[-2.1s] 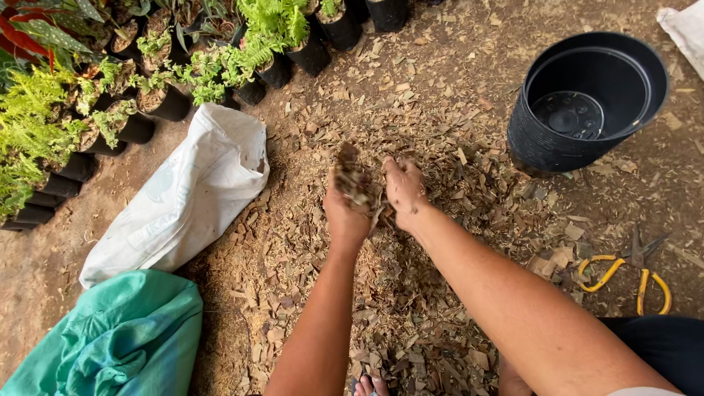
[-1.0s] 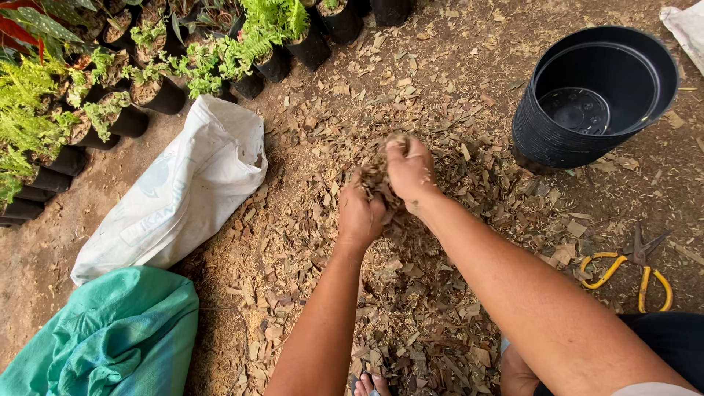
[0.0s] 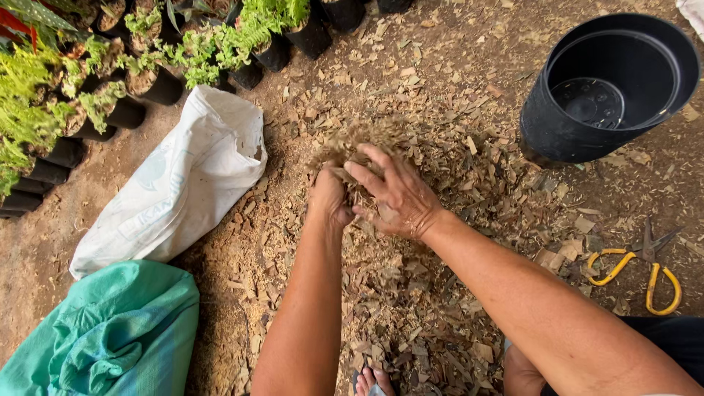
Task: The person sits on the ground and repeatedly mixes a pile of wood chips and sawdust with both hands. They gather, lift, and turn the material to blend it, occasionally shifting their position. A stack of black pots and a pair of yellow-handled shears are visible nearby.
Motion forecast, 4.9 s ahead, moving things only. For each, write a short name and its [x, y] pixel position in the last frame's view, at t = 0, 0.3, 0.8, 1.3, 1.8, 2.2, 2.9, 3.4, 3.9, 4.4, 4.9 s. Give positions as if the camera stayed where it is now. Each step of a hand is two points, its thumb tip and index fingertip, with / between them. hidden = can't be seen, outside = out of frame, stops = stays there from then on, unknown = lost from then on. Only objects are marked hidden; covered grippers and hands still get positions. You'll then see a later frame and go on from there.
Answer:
pile of wood chips and sawdust: [380, 220] [380, 228] [388, 219] [393, 224] [385, 222] [386, 223] [384, 217] [387, 215] [408, 212] [410, 198] [398, 218]
left hand: [337, 162]/[354, 153] [342, 170]/[356, 172] [313, 223]/[319, 231] [375, 273]/[362, 267] [369, 214]/[373, 221] [371, 217]/[376, 221] [355, 175]/[369, 179] [363, 180]/[355, 179] [311, 231]/[313, 237] [342, 189]/[355, 195] [386, 168]/[380, 180]
right hand: [358, 209]/[355, 166] [356, 174]/[360, 165] [485, 170]/[497, 165] [418, 267]/[422, 257] [399, 197]/[398, 199] [370, 175]/[371, 159] [374, 211]/[378, 169] [404, 163]/[405, 159] [496, 133]/[510, 147] [433, 129]/[430, 128] [391, 213]/[406, 176]

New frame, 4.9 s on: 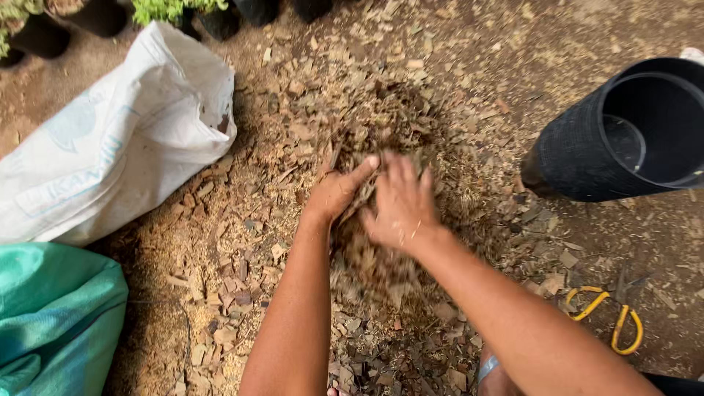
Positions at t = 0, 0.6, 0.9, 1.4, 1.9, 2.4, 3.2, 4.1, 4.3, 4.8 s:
pile of wood chips and sawdust: [376, 215] [388, 232] [387, 217] [373, 218] [379, 204] [382, 213] [382, 212] [384, 210] [381, 218] [395, 236]
left hand: [372, 161]/[357, 169] [371, 210]/[373, 200] [376, 211]/[382, 208] [378, 191]/[366, 171] [372, 182]/[374, 184] [326, 206]/[295, 200] [363, 163]/[368, 164] [373, 163]/[377, 168] [331, 171]/[314, 167] [285, 259]/[288, 235]
right hand: [371, 210]/[389, 171] [389, 192]/[389, 170] [390, 165]/[391, 169] [392, 165]/[395, 155] [401, 167]/[408, 164] [458, 155]/[483, 159] [375, 190]/[376, 154] [386, 169]/[390, 190] [422, 144]/[421, 152] [411, 106]/[432, 96]

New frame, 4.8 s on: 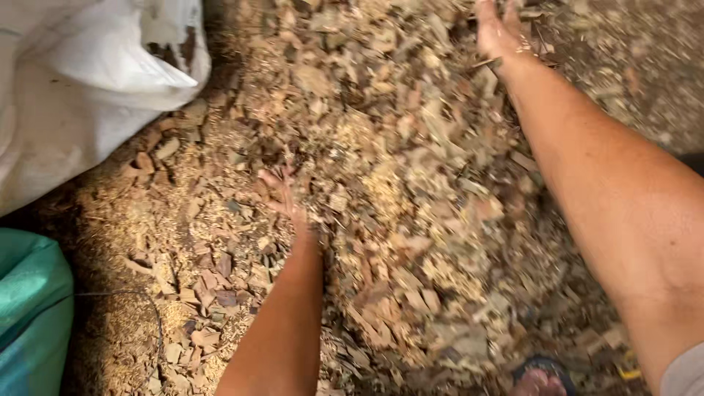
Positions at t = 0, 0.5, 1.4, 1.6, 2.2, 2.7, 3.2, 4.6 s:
pile of wood chips and sawdust: [401, 187] [368, 167] [407, 236] [414, 236] [432, 215] [427, 234] [426, 234] [423, 225]
left hand: [252, 192]/[256, 164] [277, 134]/[287, 124] [345, 196]/[338, 191] [330, 179]/[296, 172] [425, 177]/[381, 133] [471, 220]/[409, 143] [432, 214]/[435, 189] [390, 178]/[394, 169]
right hand: outside [341, 116]/[374, 94] [418, 288]/[410, 291] [544, 169]/[516, 185] [508, 132]/[505, 121] [535, 192]/[465, 154] [478, 185]/[466, 168] [419, 226]/[441, 171]

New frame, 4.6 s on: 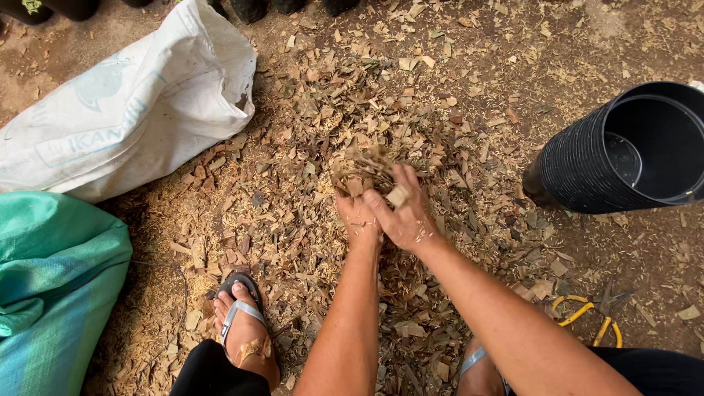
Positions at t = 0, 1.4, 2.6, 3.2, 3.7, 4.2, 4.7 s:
left hand: [364, 179]/[367, 176] [383, 186]/[394, 194] [356, 195]/[356, 193] [388, 182]/[397, 185] [355, 193]/[317, 177] [380, 176]/[379, 174] [381, 185]/[389, 185]
right hand: [371, 187]/[387, 166] [397, 186]/[400, 198] [466, 152]/[486, 143] [403, 185]/[405, 194] [424, 153]/[441, 137] [398, 193]/[394, 161] [390, 174]/[396, 170]

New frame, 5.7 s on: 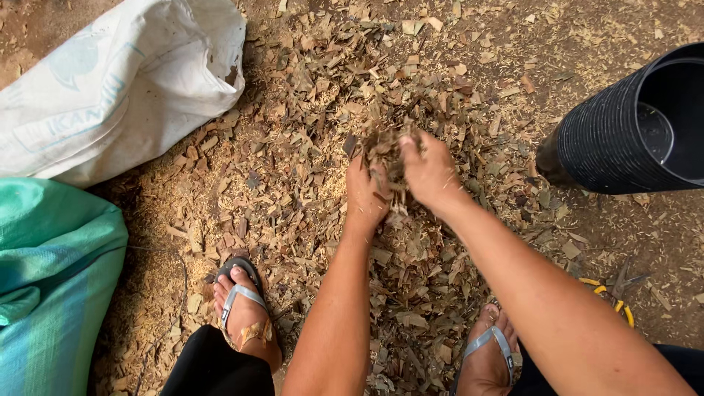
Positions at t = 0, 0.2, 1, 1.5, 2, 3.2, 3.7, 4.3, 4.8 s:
pile of wood chips and sawdust: [391, 187] [390, 186] [393, 191] [387, 206] [373, 193] [385, 198] stops
left hand: [375, 170]/[381, 169] [367, 156]/[367, 152] [354, 168]/[351, 162] [298, 140]/[271, 142] [353, 131]/[352, 124] [383, 177]/[384, 175] [375, 167]/[371, 152] [361, 154]/[375, 153] [363, 148]/[353, 157]
right hand: [404, 149]/[405, 147] [408, 153]/[424, 125] [437, 137]/[448, 131] [465, 123]/[487, 133] [394, 133]/[405, 142] [391, 166]/[393, 152] [401, 153]/[398, 154] [386, 159]/[388, 153] [404, 153]/[408, 158]

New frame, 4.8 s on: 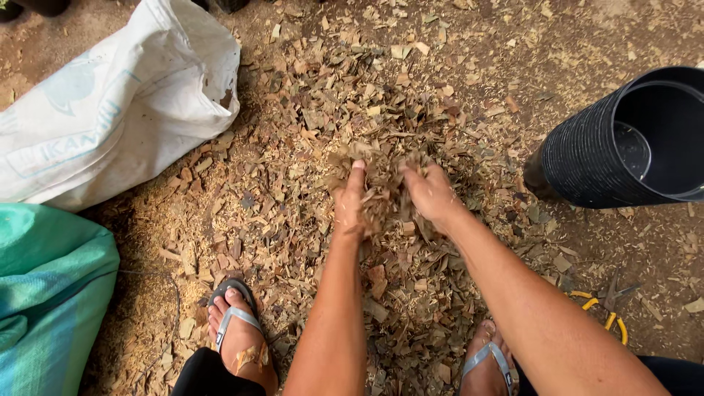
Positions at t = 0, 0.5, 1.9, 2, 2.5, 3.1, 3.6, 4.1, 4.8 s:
pile of wood chips and sawdust: [383, 204] [378, 199] [387, 198] [387, 198] [402, 210] [395, 206] [386, 211] [377, 205] [377, 202]
left hand: [360, 158]/[350, 167] [367, 175]/[374, 180] [385, 166]/[384, 155] [371, 156]/[377, 154] [370, 151]/[376, 168] [370, 152]/[366, 174] [386, 181]/[376, 168] [309, 195]/[297, 206] [305, 219]/[293, 221]
right hand: [400, 162]/[403, 167] [377, 175]/[383, 177] [414, 138]/[410, 134] [412, 140]/[411, 132] [401, 179]/[389, 157] [425, 207]/[426, 151] [408, 180]/[404, 172] [440, 163]/[463, 170] [351, 113]/[379, 116]

